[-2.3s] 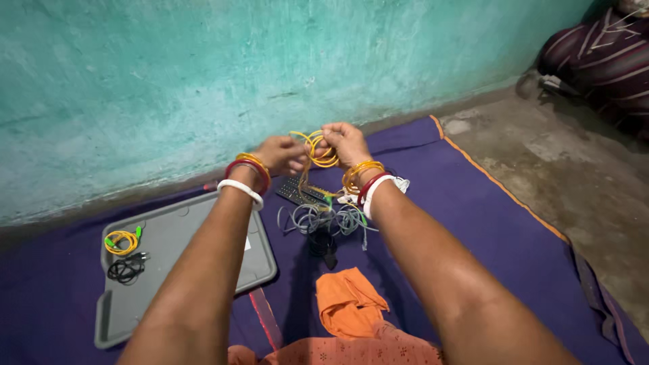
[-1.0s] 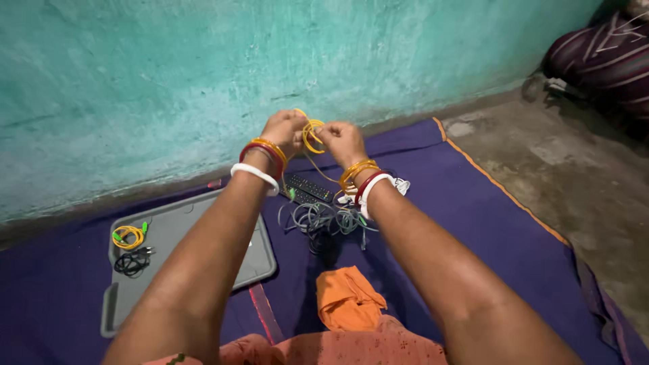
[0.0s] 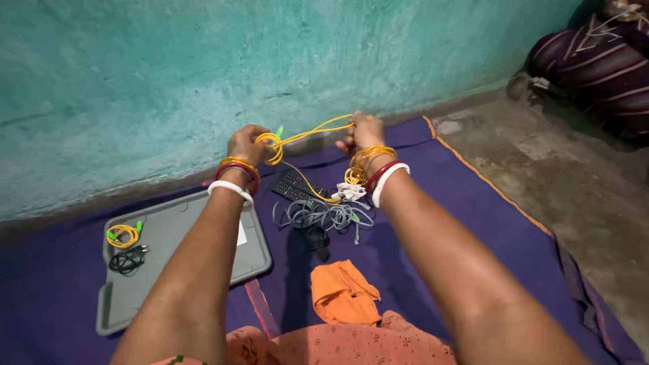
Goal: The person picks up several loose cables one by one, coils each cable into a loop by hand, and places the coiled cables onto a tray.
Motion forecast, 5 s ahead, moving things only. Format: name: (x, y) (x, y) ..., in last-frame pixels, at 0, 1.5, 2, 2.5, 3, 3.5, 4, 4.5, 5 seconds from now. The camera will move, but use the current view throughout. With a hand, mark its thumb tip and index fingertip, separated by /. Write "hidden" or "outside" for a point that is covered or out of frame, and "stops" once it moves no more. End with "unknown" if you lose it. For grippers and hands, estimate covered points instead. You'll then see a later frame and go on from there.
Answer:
yellow cable with green connectors: (283, 144) (284, 152) (294, 133) (285, 125) (353, 132) (347, 113) (333, 133) (318, 188) (333, 121)
left hand: (269, 139)/(266, 130) (270, 144)/(270, 143) (283, 126)/(289, 128) (235, 127)/(242, 129) (308, 156)/(305, 143) (320, 169)/(317, 158) (291, 150)/(294, 155) (309, 139)/(310, 148) (278, 142)/(284, 150)
right hand: (356, 111)/(351, 120) (382, 116)/(384, 117) (308, 155)/(305, 145) (338, 133)/(337, 139) (357, 112)/(351, 113) (362, 89)/(355, 89) (360, 120)/(356, 135) (307, 146)/(303, 136) (351, 130)/(346, 127)

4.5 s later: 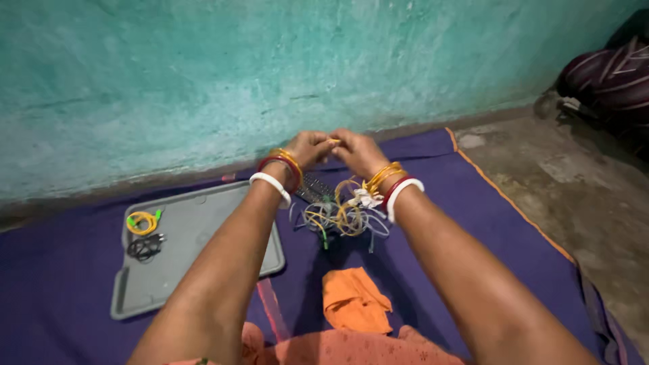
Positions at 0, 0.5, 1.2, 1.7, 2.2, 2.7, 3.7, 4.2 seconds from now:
yellow cable with green connectors: (340, 193) (360, 127) (327, 118) (358, 235) (344, 226) (319, 127) (327, 168) (327, 134)
left hand: (335, 143)/(335, 153) (304, 144)/(309, 152) (297, 88)/(311, 94) (305, 128)/(302, 116) (318, 123)/(326, 147) (306, 87)/(320, 93) (325, 119)/(331, 143) (315, 92)/(329, 107)
right hand: (333, 150)/(330, 140) (377, 138)/(372, 135) (333, 121)/(326, 125) (323, 151)/(318, 148) (327, 134)/(330, 136) (325, 125)/(319, 127) (328, 129)/(331, 127) (334, 116)/(326, 122)

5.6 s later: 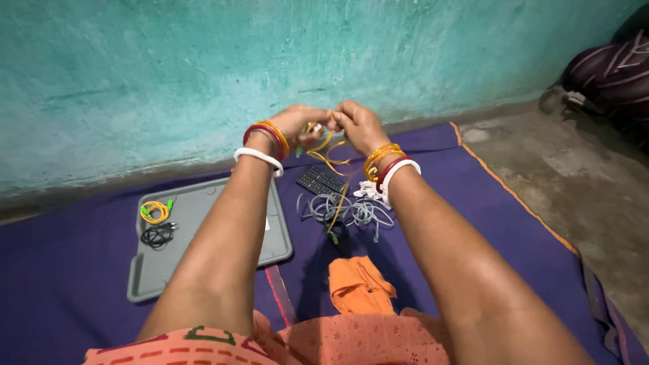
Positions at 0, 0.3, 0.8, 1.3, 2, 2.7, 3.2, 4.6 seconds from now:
yellow cable with green connectors: (324, 152) (328, 124) (327, 126) (339, 133) (337, 124) (322, 129) (333, 136) (319, 138)
left hand: (331, 117)/(331, 130) (318, 80)/(331, 91) (322, 73)/(336, 84) (319, 85)/(329, 94) (274, 97)/(285, 101) (303, 106)/(313, 110) (324, 111)/(329, 115) (305, 101)/(310, 107)
right hand: (334, 114)/(335, 120) (336, 126)/(339, 130) (341, 131)/(338, 129) (365, 118)/(358, 120) (378, 112)/(374, 111) (342, 139)/(337, 137) (370, 138)/(374, 118) (343, 119)/(343, 108)

